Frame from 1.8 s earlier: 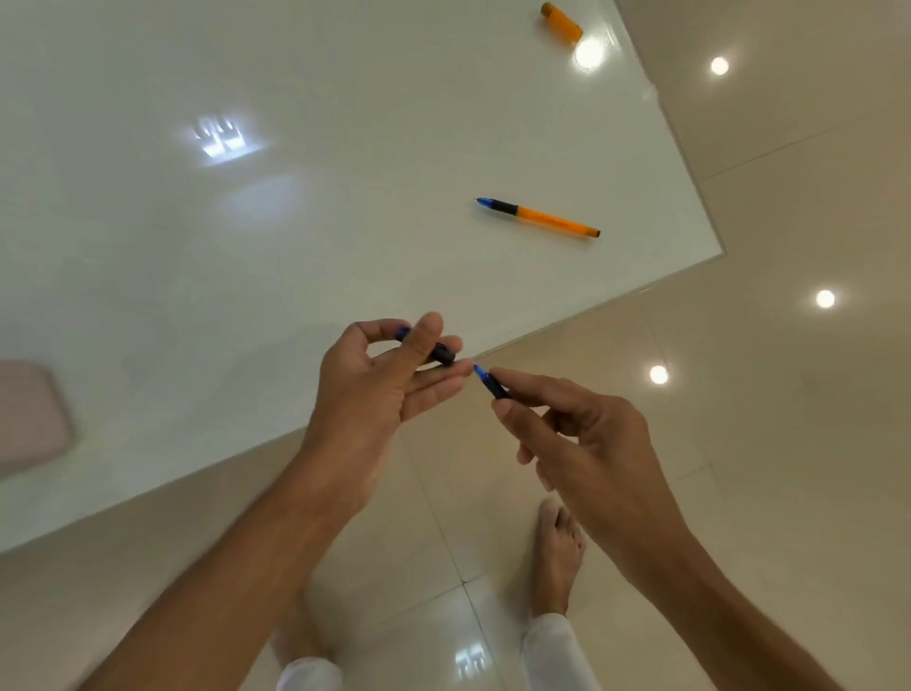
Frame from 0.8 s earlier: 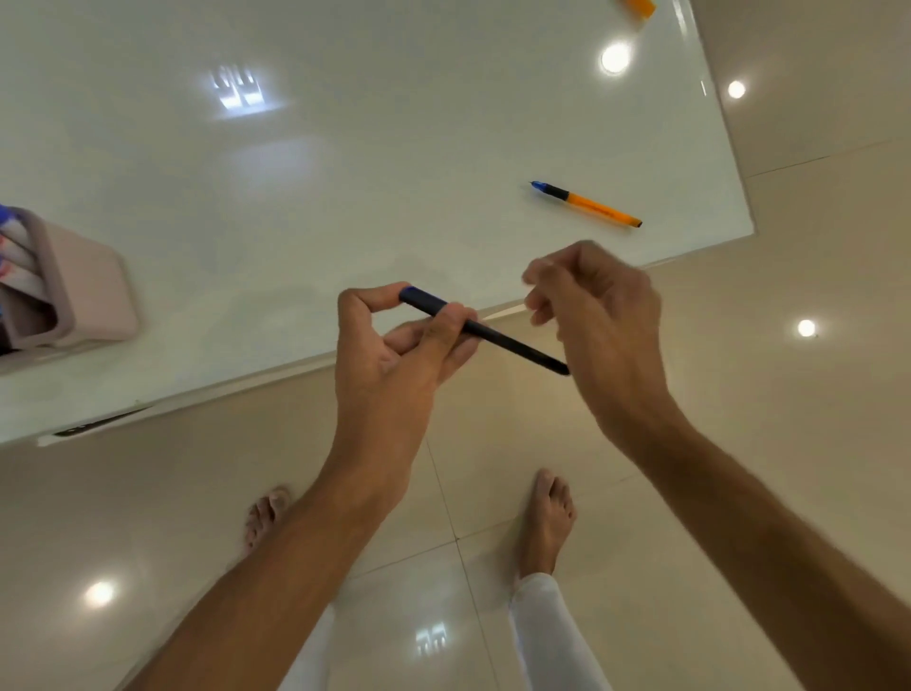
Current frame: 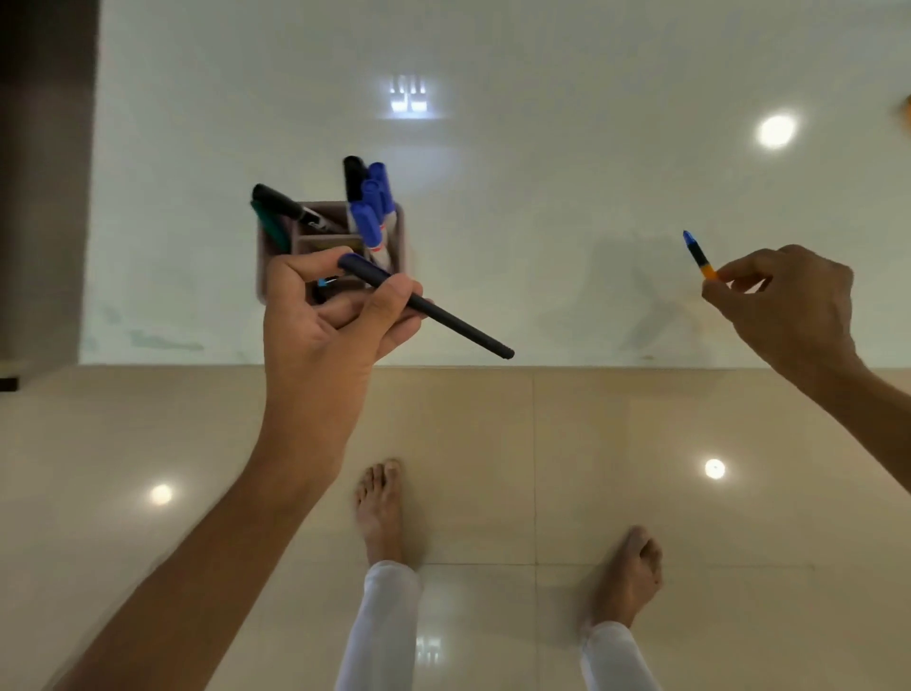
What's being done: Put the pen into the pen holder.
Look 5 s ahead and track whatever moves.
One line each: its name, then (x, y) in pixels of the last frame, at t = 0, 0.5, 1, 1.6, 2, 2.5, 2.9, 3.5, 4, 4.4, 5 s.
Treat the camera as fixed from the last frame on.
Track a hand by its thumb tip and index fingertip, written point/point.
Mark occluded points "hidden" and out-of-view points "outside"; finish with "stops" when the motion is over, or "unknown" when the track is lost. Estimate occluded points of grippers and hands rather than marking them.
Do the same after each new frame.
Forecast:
black pen: (441, 315) (265, 264) (277, 232) stops
black pen cap: (367, 271) (222, 236) (260, 205) stops
orange pen: (707, 272) (544, 258) (630, 330) (667, 281) (679, 259) (720, 251) (694, 314) (525, 300) (334, 337) (264, 340) (264, 264)
orange pen cap: (905, 111) (905, 111) (905, 111) (905, 111) (894, 134) (774, 320) (745, 298) (559, 260) (386, 274) (303, 308) (294, 231)
left hand: (397, 286)/(355, 264) (235, 242)/(191, 220) (545, 300)/(528, 293) (721, 240)/(708, 255) (727, 217)/(711, 234) (743, 244)/(741, 267) (705, 294)/(713, 327) (512, 286)/(536, 316) (315, 295)/(352, 327) (232, 303)/(238, 293) (205, 290)/(222, 277)
right hand: (712, 284)/(719, 286) (526, 260)/(532, 259) (633, 335)/(636, 330) outside outside/(900, 112) (805, 295)/(807, 286) (793, 283)/(795, 274) (576, 245)/(577, 236) (369, 261)/(374, 251) (264, 297)/(276, 291) (248, 211)/(261, 191)

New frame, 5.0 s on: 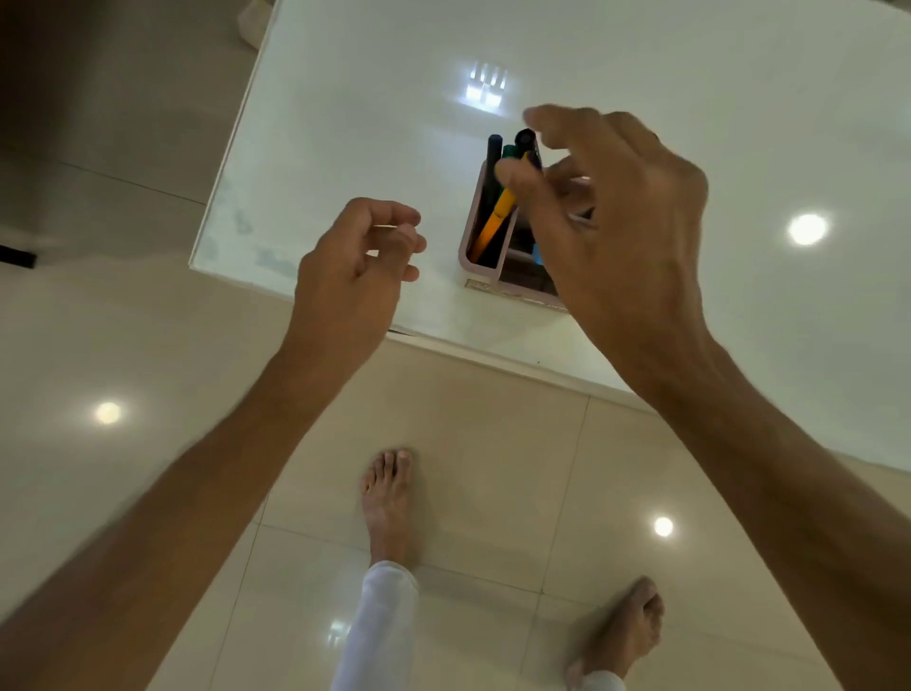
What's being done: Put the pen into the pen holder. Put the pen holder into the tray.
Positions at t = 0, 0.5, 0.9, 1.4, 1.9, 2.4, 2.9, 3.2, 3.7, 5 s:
black pen: (490, 182) (658, 238) (760, 272) (863, 286) hidden hidden hidden hidden hidden hidden
black pen cap: (494, 151) (669, 214) (772, 251) (885, 263) hidden hidden hidden hidden hidden hidden
orange pen: (497, 218) (571, 217) (810, 295) (894, 324) stops
orange pen cap: (511, 189) (585, 171) (832, 272) outside stops
pink pen holder: (521, 249) (521, 249) (823, 321) (855, 342) stops
gray perforated tray: hidden hidden (413, 336) (413, 336) (413, 336) (413, 336) (418, 328) (425, 346) (432, 365) (626, 237)
left hand: (398, 227)/(412, 218) (533, 249)/(564, 220) (658, 306)/(673, 254) (450, 428)/(479, 425) (363, 400)/(385, 395) (356, 335)/(331, 314) (351, 311)/(327, 276) (349, 319)/(347, 309) (332, 322)/(343, 327) (405, 157)/(411, 165)
right hand: (539, 153)/(542, 133) (731, 291)/(700, 283) outside outside/(901, 446) (541, 437)/(535, 442) (524, 322)/(523, 318) (512, 313)/(508, 307) (533, 304)/(520, 317) (543, 333)/(527, 345) (854, 258)/(817, 251)

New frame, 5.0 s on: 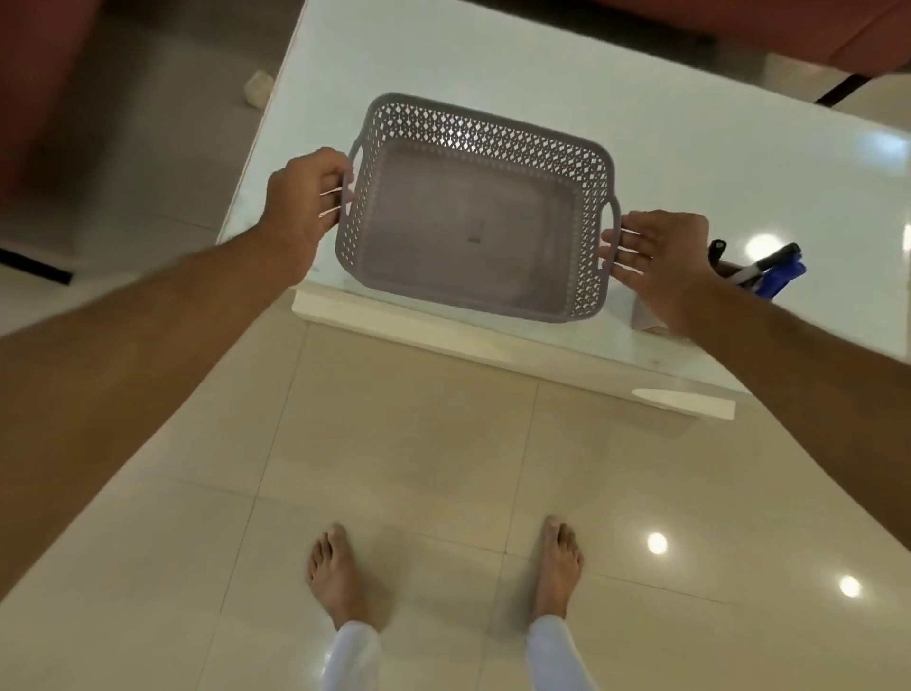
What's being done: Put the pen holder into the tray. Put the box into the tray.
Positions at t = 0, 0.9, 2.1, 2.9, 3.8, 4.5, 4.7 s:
orange pen: (685, 274) (685, 274) (440, 243) (362, 210) (362, 210) hidden hidden
orange pen cap: (698, 258) (698, 258) (426, 245) (390, 223) hidden hidden hidden
pink pen holder: (683, 302) (683, 302) (465, 216) (451, 216) (451, 216) (451, 216) hidden
gray perforated tray: (477, 211) (486, 218) (523, 233) stops
left hand: (349, 172)/(353, 176) (385, 197)/(384, 177) (389, 201)/(379, 207) (294, 195)/(304, 203) unknown
right hand: (631, 225)/(613, 224) (770, 343)/(755, 331) (495, 177)/(483, 163) (469, 162)/(480, 148) unknown

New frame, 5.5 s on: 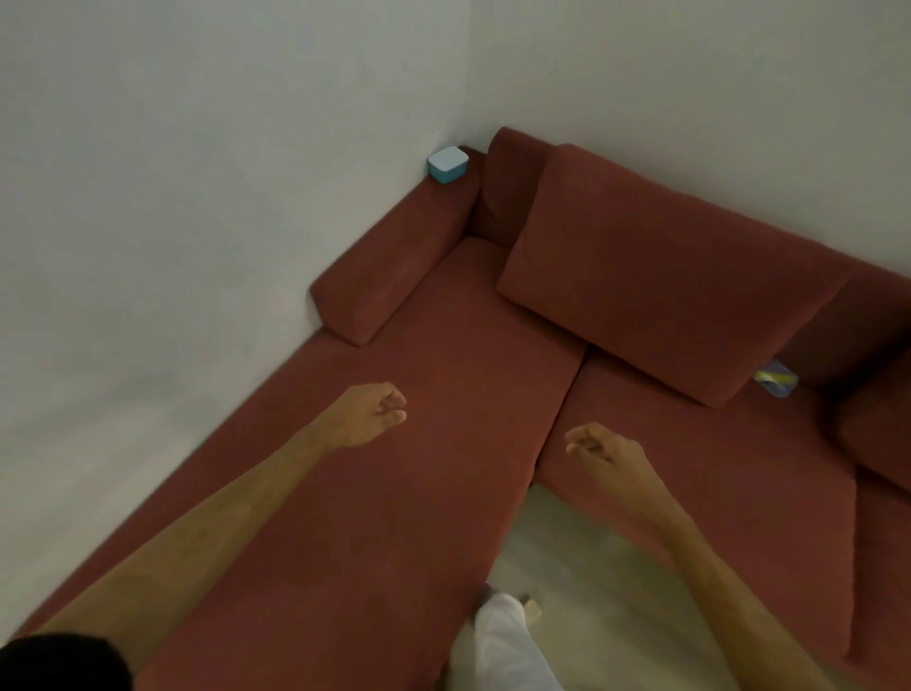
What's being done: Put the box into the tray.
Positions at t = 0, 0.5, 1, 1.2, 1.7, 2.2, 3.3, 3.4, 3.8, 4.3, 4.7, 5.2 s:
teal box with white lid: (448, 164) (448, 164) (448, 164) (450, 167) (499, 358) (626, 689) outside outside outside outside outside outside
left hand: (401, 406)/(398, 398) (409, 215)/(404, 195) (413, 250)/(409, 228) (414, 249)/(410, 229) (416, 330)/(407, 306) (464, 605)/(455, 549) outside outside outside outside outside outside
right hand: (571, 439)/(561, 435) (462, 250)/(461, 242) (421, 179)/(435, 157) (430, 191)/(436, 170) (481, 385)/(481, 366) outside/(601, 690) outside outside outside outside outside unknown

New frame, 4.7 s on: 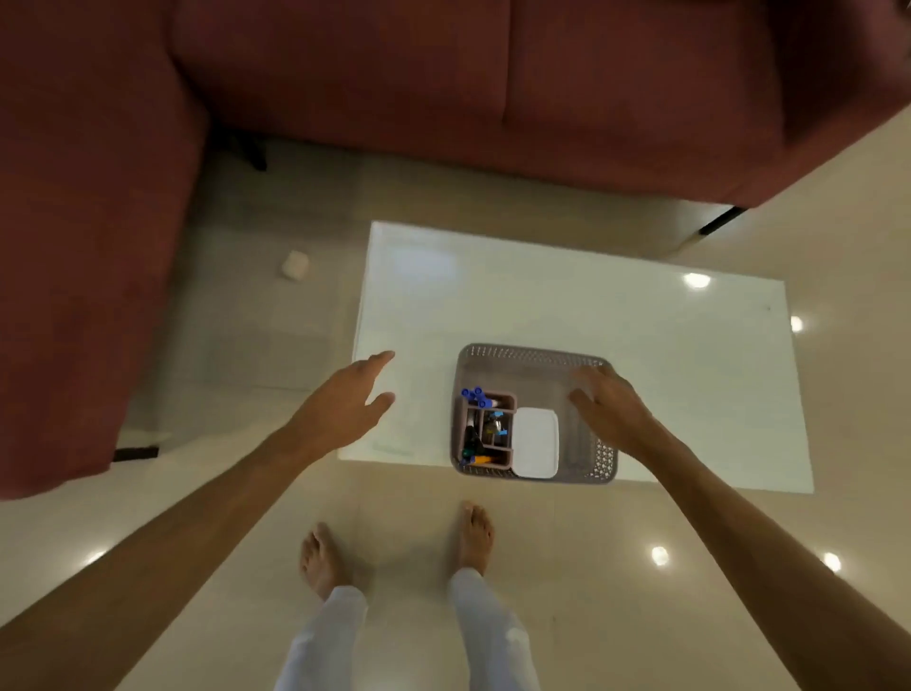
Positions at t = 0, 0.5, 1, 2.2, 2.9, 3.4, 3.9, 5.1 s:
clear box with blue lid: outside outside outside outside outside outside outside (555, 487)
left hand: (389, 393)/(386, 351) outside outside outside outside outside outside (490, 349)/(493, 335)
right hand: (582, 394)/(575, 385) (377, 224)/(422, 179) (214, 34)/(261, 17) outside outside outside (386, 67)/(388, 63) (562, 503)/(599, 493)

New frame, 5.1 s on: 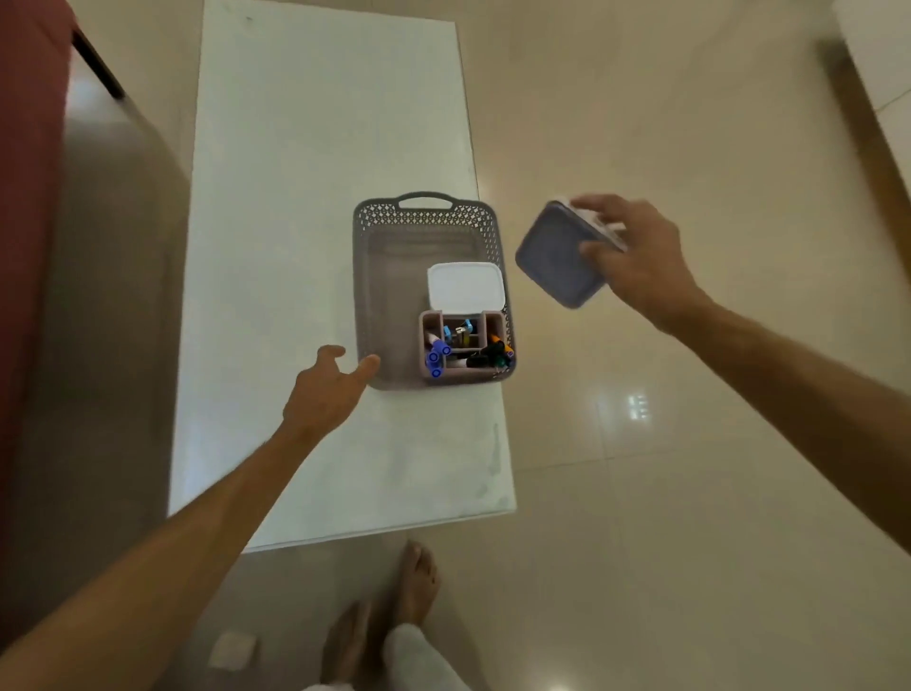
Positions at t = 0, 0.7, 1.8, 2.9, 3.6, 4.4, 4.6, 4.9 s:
clear box with blue lid: (568, 254) (438, 239) (477, 253) stops
small box with pink lid: (233, 651) (233, 651) (233, 651) (364, 604) (368, 571) (362, 315) (393, 300) (414, 286)
left hand: (374, 352)/(344, 352) (360, 355)/(359, 348) (344, 545)/(342, 546) outside (382, 618)/(388, 614) (399, 472)/(411, 461) (412, 482)/(422, 475) (403, 494)/(415, 483)
right hand: (581, 246)/(563, 205) (441, 207)/(429, 212) (396, 405)/(356, 387) (357, 620)/(339, 600) (365, 572)/(362, 574) (366, 293)/(360, 295) (402, 274)/(387, 273) (422, 274)/(412, 266)

